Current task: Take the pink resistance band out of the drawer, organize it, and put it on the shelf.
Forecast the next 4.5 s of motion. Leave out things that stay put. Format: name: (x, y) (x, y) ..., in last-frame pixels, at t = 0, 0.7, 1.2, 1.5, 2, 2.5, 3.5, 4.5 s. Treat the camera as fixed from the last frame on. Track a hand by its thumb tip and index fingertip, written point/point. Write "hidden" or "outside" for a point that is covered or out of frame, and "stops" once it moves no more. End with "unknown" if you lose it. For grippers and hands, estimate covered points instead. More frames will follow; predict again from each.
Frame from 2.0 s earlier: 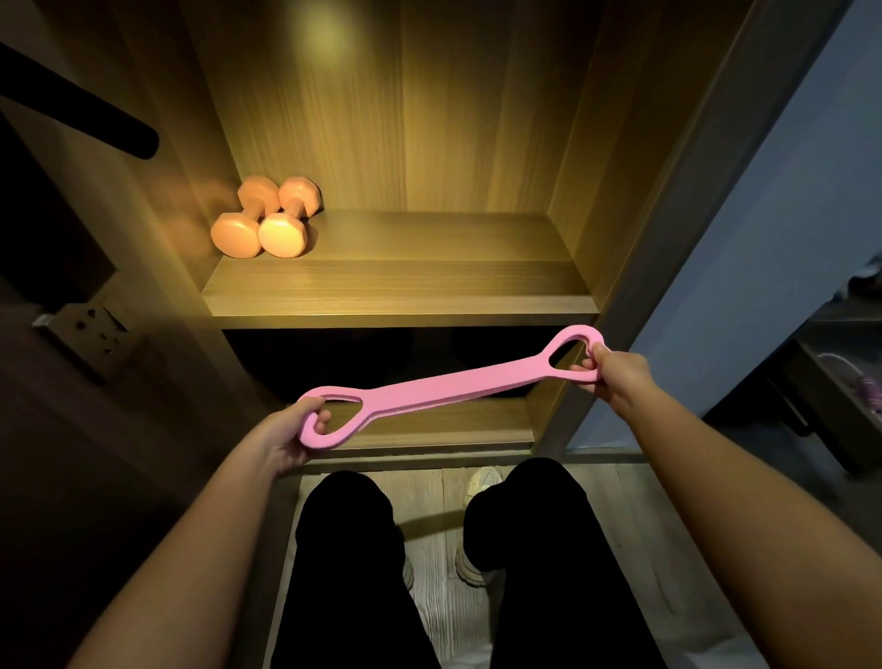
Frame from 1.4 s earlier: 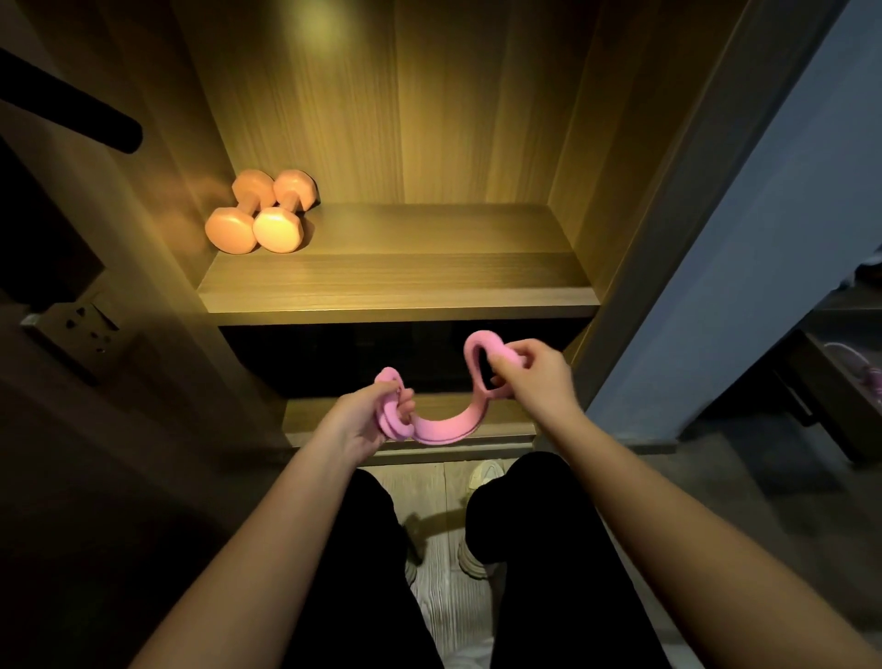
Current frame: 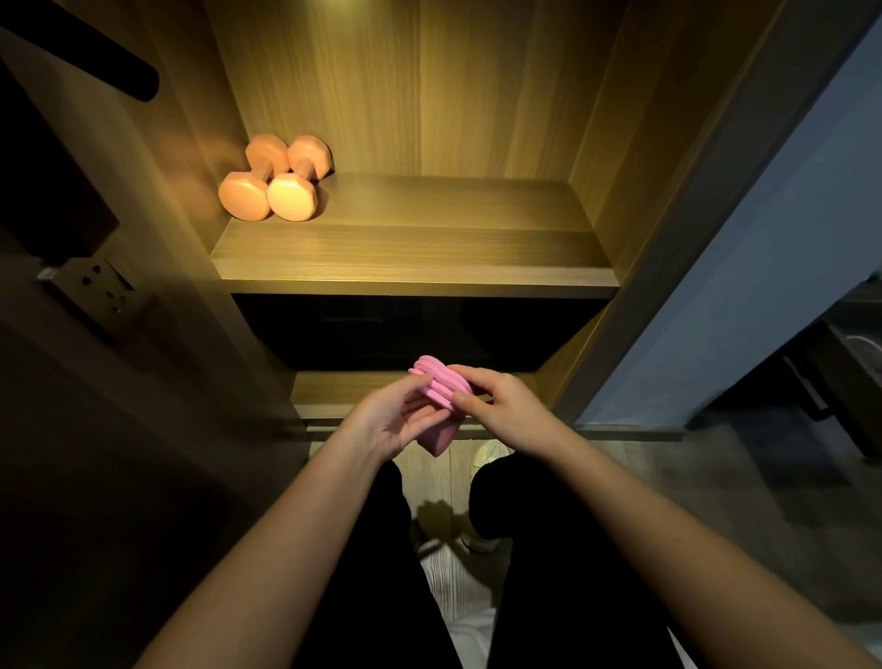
pink band with heart-shaped handles: (440, 400) (450, 406) (451, 418) (454, 415) (453, 412) (453, 412) (437, 274) (363, 187)
left hand: (437, 382)/(442, 388) (422, 384)/(415, 386) (430, 385)/(431, 353) (430, 391)/(424, 365) (431, 390)/(430, 365) (437, 387)/(436, 365) (390, 296)/(381, 285) (355, 234)/(345, 226)
right hand: (447, 395)/(433, 370) (465, 401)/(456, 359) (461, 400)/(450, 363) (455, 398)/(462, 356) (470, 377)/(470, 360) (466, 375)/(468, 356) (467, 235)/(456, 245) (385, 169)/(385, 177)

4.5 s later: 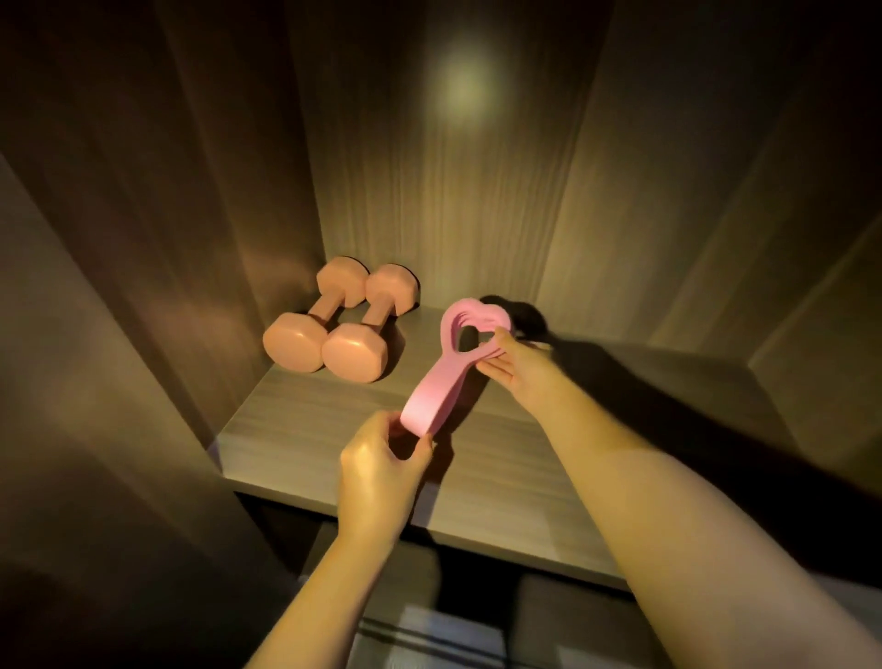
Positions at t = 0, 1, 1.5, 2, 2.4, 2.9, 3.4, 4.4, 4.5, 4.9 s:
pink band with heart-shaped handles: (453, 361) (426, 338) (425, 340) (426, 339) (426, 339) (426, 339) (426, 339) hidden hidden hidden
left hand: (429, 439)/(416, 424) (415, 385)/(397, 368) (402, 393)/(386, 377) (398, 406)/(380, 342) (475, 594)/(440, 510) (591, 618)/(531, 507) unknown
right hand: (489, 332)/(485, 338) (457, 322)/(467, 325) (455, 324)/(466, 327) (481, 353)/(496, 332) (546, 606)/(548, 517) (672, 630)/(658, 508) unknown

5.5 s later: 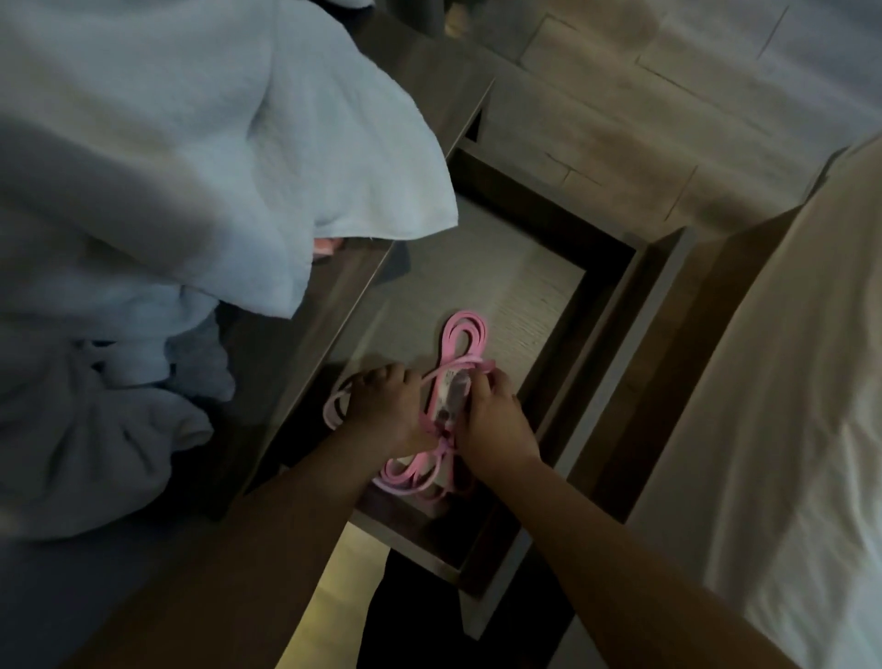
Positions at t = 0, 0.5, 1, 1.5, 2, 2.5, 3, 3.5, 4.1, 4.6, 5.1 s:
folded flat pink resistance band: (448, 393) (437, 410) (448, 383) (589, 448) (611, 560) (516, 492) (406, 409) (400, 397) (548, 650) outside hidden
pink figure-eight tube band with handles: (386, 414) (390, 421) (384, 443) (438, 597) (434, 626) (288, 659) (254, 599) (263, 591) outside outside hidden
dark wooden nightstand drawer: (482, 352) (482, 352) (482, 352) (482, 352) (471, 357) (424, 336) (393, 307) (388, 298) (382, 291) stops
left hand: (440, 435)/(415, 377) (394, 432)/(385, 418) (366, 456)/(355, 445) (489, 594)/(399, 535) (476, 605)/(430, 578) (330, 632)/(289, 608) (293, 571)/(234, 567) (291, 547)/(233, 548) outside unknown
right hand: (456, 411)/(472, 361) (465, 402)/(472, 378) (424, 396)/(462, 373) (581, 397)/(591, 358) (601, 477)/(586, 506) (493, 416)/(476, 446) (372, 344)/(358, 382) (363, 331)/(343, 363) (458, 569)/(417, 569) unknown

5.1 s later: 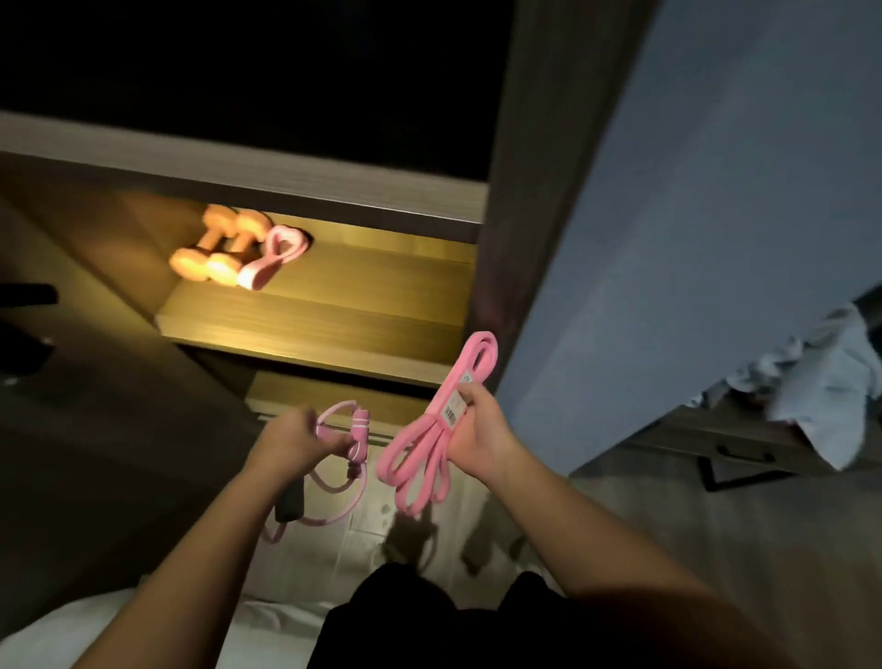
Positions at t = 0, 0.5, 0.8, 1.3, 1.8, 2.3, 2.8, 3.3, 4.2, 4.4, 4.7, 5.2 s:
folded flat pink resistance band: (441, 421) (343, 358) (322, 340) (306, 342) (272, 361) (251, 318) (240, 323) (235, 315) (214, 310) (212, 310) (204, 319) (207, 320)
pink figure-eight tube band with handles: (333, 459) (244, 424) (219, 411) (214, 400) (216, 425) (214, 391) (208, 393) (201, 389) (203, 384) (204, 384) (194, 393) (187, 406)
left hand: (355, 442)/(332, 435) (258, 403)/(236, 405) (235, 393)/(215, 393) (223, 388)/(205, 385) (222, 417)/(205, 413) (217, 385)/(201, 385) (214, 386)/(198, 387) (209, 383)/(192, 384) (210, 377)/(192, 379) (211, 378)/(194, 378) (202, 386)/(182, 386) (196, 398)/(179, 398)
right hand: (451, 387)/(438, 391) (347, 333)/(340, 339) (329, 329)/(329, 323) (315, 339)/(318, 339) (280, 365)/(289, 359) (251, 321)/(262, 318) (262, 325)/(270, 317) (243, 325)/(247, 304) (217, 318)/(223, 302) (217, 319)/(223, 302) (232, 332)/(237, 306) (255, 347)/(265, 324)

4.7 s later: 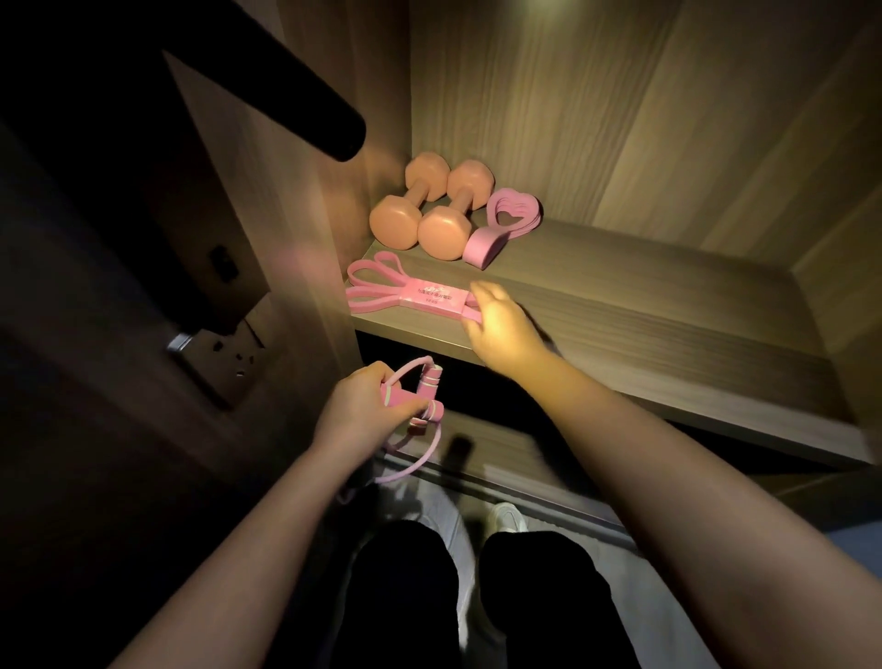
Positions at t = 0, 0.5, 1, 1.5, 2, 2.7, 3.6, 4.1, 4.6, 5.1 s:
pink figure-eight tube band with handles: (412, 414) (414, 436) (419, 406) (421, 413) (525, 456) (541, 478) (560, 470) (579, 491) (575, 487) (559, 510)
left hand: (427, 402)/(394, 399) (431, 422)/(402, 418) (436, 393)/(402, 390) (438, 400)/(408, 393) (522, 437)/(517, 416) (411, 437)/(431, 427) (373, 409)/(376, 433) (408, 431)/(399, 443) (385, 424)/(385, 434) (522, 452)/(521, 460)
right hand: (468, 319)/(475, 281) (503, 349)/(513, 314) (482, 320)/(496, 305) (518, 332)/(522, 311) (603, 424)/(603, 429) (679, 457)/(673, 459) (749, 474)/(761, 490) (753, 499)/(772, 511) (774, 509)/(798, 523) (626, 489)/(631, 489)

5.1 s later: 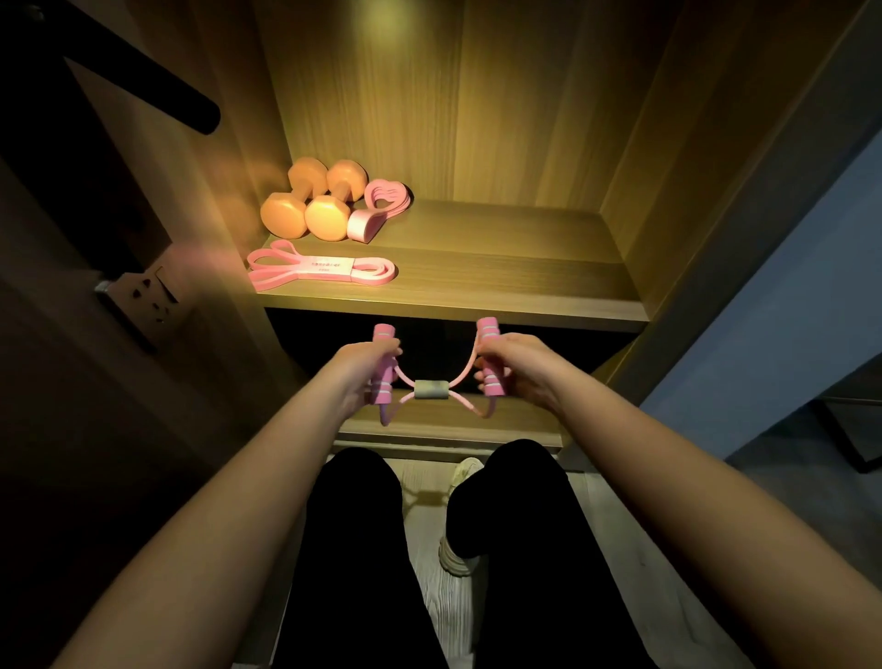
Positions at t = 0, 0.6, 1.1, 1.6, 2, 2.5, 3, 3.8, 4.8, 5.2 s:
folded flat pink resistance band: (321, 268) (321, 268) (321, 268) (321, 268) (321, 268) (321, 268) (321, 268) (321, 268) (321, 268) (340, 263)
pink figure-eight tube band with handles: (433, 382) (442, 383) (457, 343) (476, 305) (441, 320) (365, 261) (325, 240) (317, 248) (310, 242) (290, 229)
left hand: (399, 347)/(402, 357) (423, 373)/(426, 375) (400, 408)/(396, 385) (444, 359)/(443, 335) (394, 326)/(400, 318) (328, 250)/(314, 234) (269, 209)/(264, 211) (279, 217)/(275, 218) (280, 207)/(263, 165) (325, 250)/(313, 243)
right hand: (474, 356)/(476, 354) (433, 381)/(441, 372) (453, 332)/(452, 325) (504, 271)/(478, 282) (479, 323)/(476, 329) (398, 273)/(395, 268) (348, 249)/(355, 250) (338, 256)/(345, 255) (330, 251)/(337, 245) (345, 274)/(340, 255)

